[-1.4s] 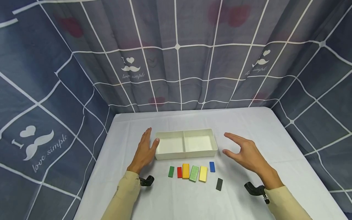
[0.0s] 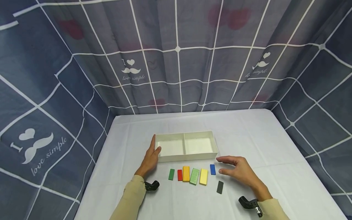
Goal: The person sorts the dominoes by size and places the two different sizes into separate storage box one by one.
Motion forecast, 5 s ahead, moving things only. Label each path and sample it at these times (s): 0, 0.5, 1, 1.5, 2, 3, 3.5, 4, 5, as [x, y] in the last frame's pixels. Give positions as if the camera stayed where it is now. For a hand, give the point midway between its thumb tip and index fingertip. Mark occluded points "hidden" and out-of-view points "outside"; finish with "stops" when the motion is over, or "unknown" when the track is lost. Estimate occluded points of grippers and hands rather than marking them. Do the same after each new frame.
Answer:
small blue domino: [213, 169] [213, 169] [213, 169] [212, 170] [213, 169] [215, 160] [212, 152] [206, 146] [192, 141]
right hand: [217, 167] [215, 170] [213, 172] [212, 172] [213, 171] [215, 162] [213, 154] [206, 147] [192, 143]

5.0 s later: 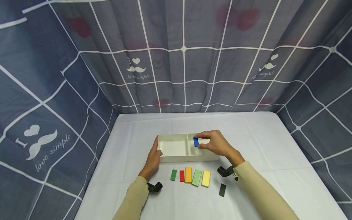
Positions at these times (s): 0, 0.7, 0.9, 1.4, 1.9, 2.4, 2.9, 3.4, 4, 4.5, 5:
small blue domino: [196, 142] [192, 145] [191, 146] stops
right hand: [195, 144] [190, 146] [190, 148] [190, 150] [189, 150] [189, 151] [190, 148] [193, 144] [200, 144] [207, 150] [212, 156]

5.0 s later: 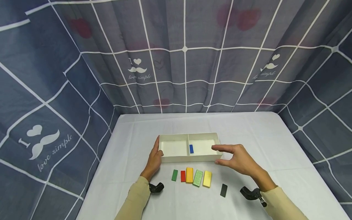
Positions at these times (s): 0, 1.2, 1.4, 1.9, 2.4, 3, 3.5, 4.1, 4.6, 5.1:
small black domino: [224, 190] [224, 190] [224, 190] [224, 190] [224, 190] [224, 190] [224, 188] [224, 180] [220, 164] [214, 155]
right hand: [213, 157] [223, 181] [223, 186] [225, 191] [224, 193] [224, 193] [224, 193] [224, 183] [221, 166] [215, 157]

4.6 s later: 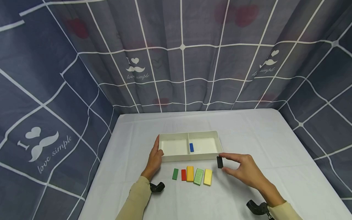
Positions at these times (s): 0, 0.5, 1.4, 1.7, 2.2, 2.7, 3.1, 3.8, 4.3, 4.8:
small black domino: [220, 162] [214, 154] [202, 142] [200, 142] [197, 143] [196, 144] stops
right hand: [221, 164] [215, 155] [202, 143] [199, 142] [196, 143] [194, 144] [194, 146] [194, 148] [193, 149] [193, 144]

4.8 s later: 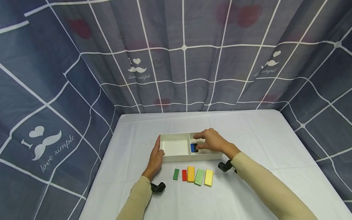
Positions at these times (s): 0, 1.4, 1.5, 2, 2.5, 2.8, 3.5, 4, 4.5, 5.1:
right hand: [194, 144] [188, 159] [187, 161] [185, 171] [183, 175] [182, 176] stops

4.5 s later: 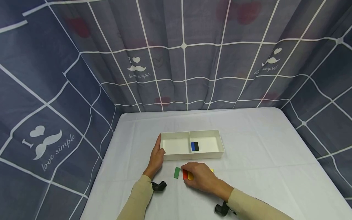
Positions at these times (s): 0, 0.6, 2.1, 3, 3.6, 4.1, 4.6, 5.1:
small red domino: [185, 174] [185, 173] [188, 161] [198, 146] [201, 144] stops
right hand: [182, 176] [181, 176] [186, 163] [196, 147] stops

